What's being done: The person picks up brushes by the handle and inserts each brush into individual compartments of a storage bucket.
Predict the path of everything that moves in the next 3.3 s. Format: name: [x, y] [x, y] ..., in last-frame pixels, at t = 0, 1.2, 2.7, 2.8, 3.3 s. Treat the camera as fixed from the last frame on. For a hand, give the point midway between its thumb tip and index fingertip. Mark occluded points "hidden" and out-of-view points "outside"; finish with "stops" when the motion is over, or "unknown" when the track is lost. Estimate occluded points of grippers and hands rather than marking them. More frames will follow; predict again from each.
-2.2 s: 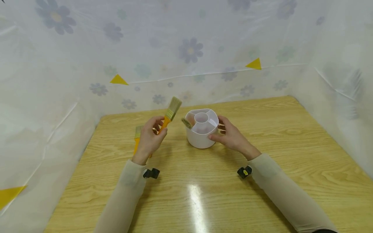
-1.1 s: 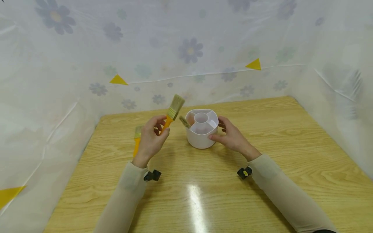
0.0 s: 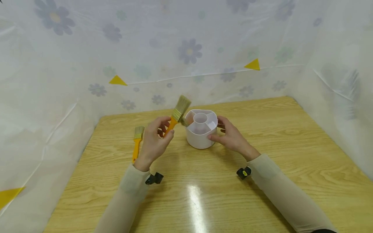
orange-handled paintbrush: [175, 119] [180, 121] [193, 119] [194, 118] [199, 116]
left hand: [174, 125] [179, 127] [192, 124] [193, 124] [199, 121]

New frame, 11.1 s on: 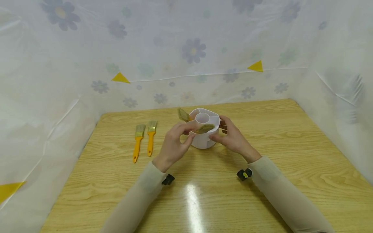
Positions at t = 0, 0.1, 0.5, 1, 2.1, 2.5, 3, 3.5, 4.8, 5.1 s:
left hand: [196, 132] [194, 134] [186, 134] [178, 132] [168, 130] [165, 129] [160, 129] [158, 132] [155, 137] [155, 137]

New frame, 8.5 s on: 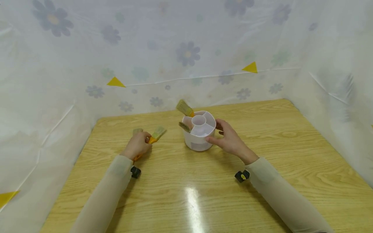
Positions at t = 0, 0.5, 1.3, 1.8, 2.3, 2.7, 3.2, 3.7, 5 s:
orange-handled paintbrush: [152, 140] [152, 138] [155, 135] [156, 134] [157, 133] [157, 132] [157, 133] [157, 132] [157, 127]
left hand: [153, 141] [154, 138] [156, 136] [157, 135] [158, 134] [158, 134] [158, 134] [158, 133] [159, 128]

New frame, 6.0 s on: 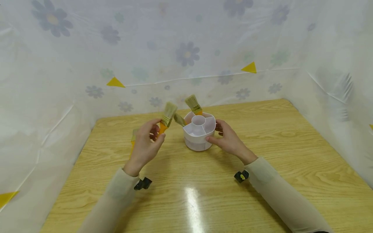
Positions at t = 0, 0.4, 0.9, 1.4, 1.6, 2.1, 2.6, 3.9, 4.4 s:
orange-handled paintbrush: [164, 126] [167, 126] [170, 128] [171, 130] [171, 131] [177, 136] [178, 137] [183, 137] [186, 133]
left hand: [165, 127] [168, 128] [171, 129] [173, 131] [174, 131] [177, 135] [179, 138] [186, 137] [188, 133]

